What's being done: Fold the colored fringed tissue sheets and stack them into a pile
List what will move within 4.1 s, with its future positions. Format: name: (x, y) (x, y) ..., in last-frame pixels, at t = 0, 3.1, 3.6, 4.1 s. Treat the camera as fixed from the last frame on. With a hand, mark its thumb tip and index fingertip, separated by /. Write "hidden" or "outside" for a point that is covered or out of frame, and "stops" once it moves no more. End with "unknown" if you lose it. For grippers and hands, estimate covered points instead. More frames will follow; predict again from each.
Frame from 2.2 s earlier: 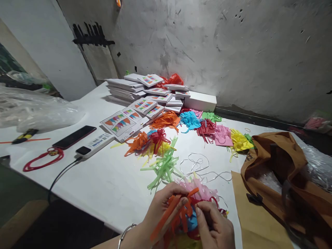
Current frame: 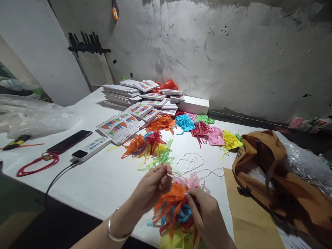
multicolored tassel garland bunch: (182, 218) (239, 166) stops
green fringed tissue tassel: (160, 159) (174, 184) (177, 204) (177, 206)
left hand: (169, 167)/(170, 176) (183, 172)/(180, 172) (186, 188)/(183, 188) (181, 192)/(182, 192)

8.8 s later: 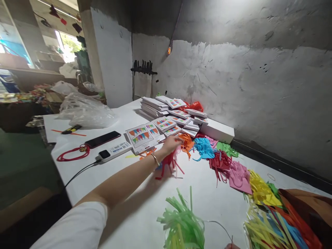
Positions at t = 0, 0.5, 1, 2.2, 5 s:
pink fringed tissue tassel: (170, 160) (164, 167) outside (189, 242) outside
red fringed tissue tassel: (171, 166) (171, 166) (171, 166) (171, 166) outside
left hand: (186, 138)/(185, 136) (179, 157)/(182, 162) outside/(200, 240) outside/(197, 238) (183, 247)/(186, 240)

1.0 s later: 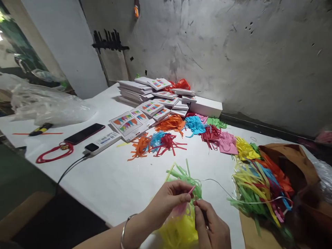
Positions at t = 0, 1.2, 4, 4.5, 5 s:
pink fringed tissue tassel: (182, 203) (187, 197) (184, 221) stops
red fringed tissue tassel: (169, 142) (169, 142) (169, 215) (172, 220) (175, 213)
left hand: (195, 198)/(195, 192) (195, 198)/(193, 192) (180, 200)/(183, 195) (187, 202)/(187, 205) (180, 198)/(188, 193)

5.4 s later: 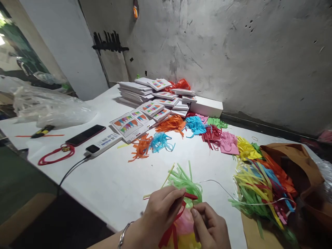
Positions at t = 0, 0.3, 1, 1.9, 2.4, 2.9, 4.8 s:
red fringed tissue tassel: (175, 216) (175, 216) (174, 217) (183, 242) stops
blue fringed tissue tassel: (160, 142) (160, 142) (160, 142) (156, 140) (174, 156) (186, 203) (191, 221)
left hand: (180, 198)/(187, 194) (179, 198)/(187, 195) (180, 205)/(189, 201) (179, 138)/(179, 135) (182, 155)/(179, 155) (198, 202)/(190, 198) (157, 131)/(155, 128)
right hand: (193, 209)/(189, 220) (192, 208)/(189, 220) (195, 204)/(192, 204) unknown

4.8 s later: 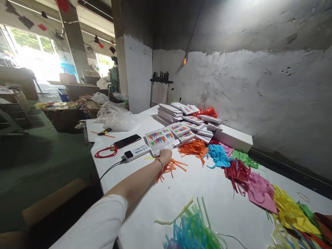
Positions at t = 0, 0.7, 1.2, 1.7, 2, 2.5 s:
orange fringed tissue tassel: (169, 166) (202, 236) (210, 248) outside outside outside
white string with needle: hidden hidden (260, 248) (257, 246) (255, 244) (254, 243)
left hand: (184, 152)/(182, 149) (206, 239)/(205, 242) outside outside outside outside

